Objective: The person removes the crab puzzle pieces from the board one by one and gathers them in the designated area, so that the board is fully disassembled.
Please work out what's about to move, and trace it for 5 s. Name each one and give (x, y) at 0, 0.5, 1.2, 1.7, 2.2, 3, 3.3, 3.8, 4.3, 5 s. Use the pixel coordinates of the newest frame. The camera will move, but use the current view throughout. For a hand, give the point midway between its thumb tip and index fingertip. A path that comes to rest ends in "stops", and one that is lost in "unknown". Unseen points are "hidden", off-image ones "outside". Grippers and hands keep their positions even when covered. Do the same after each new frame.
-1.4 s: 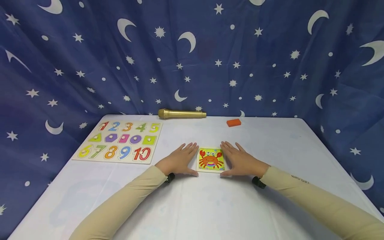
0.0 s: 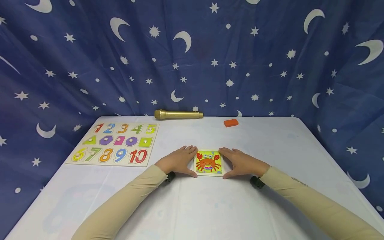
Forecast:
right hand: (219, 164) (217, 153) (210, 152) (217, 152) (216, 151) (210, 153) (207, 154) (204, 153) (202, 152) (201, 154)

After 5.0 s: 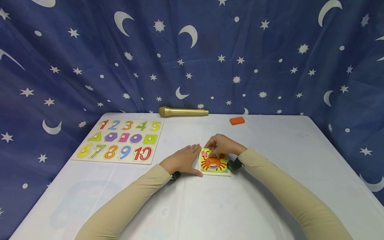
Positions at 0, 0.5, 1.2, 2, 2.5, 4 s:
crab left claw puzzle piece: (205, 153) (205, 153) (208, 148) (244, 133) (252, 136) (249, 139)
right hand: (206, 153) (207, 153) (209, 148) (247, 134) (254, 136) (253, 136)

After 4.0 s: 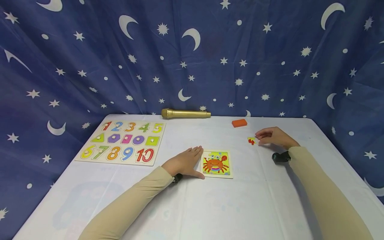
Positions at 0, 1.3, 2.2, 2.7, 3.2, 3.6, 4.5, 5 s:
right hand: (255, 139) (212, 155) (211, 157) (214, 155) stops

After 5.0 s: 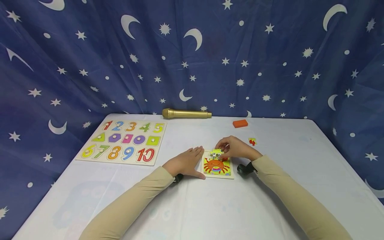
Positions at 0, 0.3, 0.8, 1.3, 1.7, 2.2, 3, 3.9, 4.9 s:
crab eyes puzzle piece: (216, 153) (228, 151) (259, 149) (264, 140) (262, 141) (262, 141) hidden (262, 141) (262, 141)
right hand: (217, 154) (229, 153) (259, 151) (265, 141) (264, 142) (263, 141) (243, 148) (222, 160) (222, 157)

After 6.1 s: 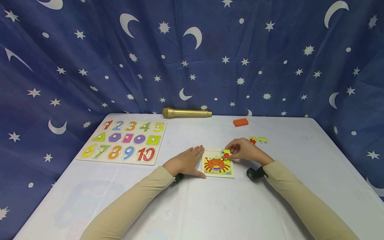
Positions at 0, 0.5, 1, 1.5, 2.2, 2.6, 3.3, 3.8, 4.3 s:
crab right claw puzzle piece: (226, 154) (246, 159) (273, 147) (276, 141) (274, 141) stops
right hand: (226, 155) (246, 159) (273, 148) (277, 141) (273, 141) (273, 141) (265, 142) (236, 149) (217, 158)

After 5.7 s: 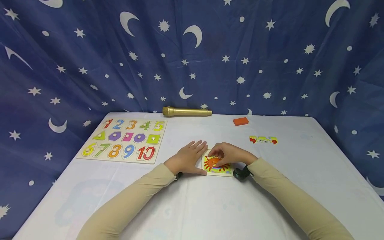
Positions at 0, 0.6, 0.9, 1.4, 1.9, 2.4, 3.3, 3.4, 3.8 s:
orange crab body puzzle piece: (209, 161) (209, 160) (209, 160) (209, 161) (209, 159) (209, 159) (210, 158) (211, 157) (230, 154)
right hand: (211, 162) (211, 162) (211, 161) (211, 161) (210, 161) (210, 161) (210, 159) (211, 158) (231, 156)

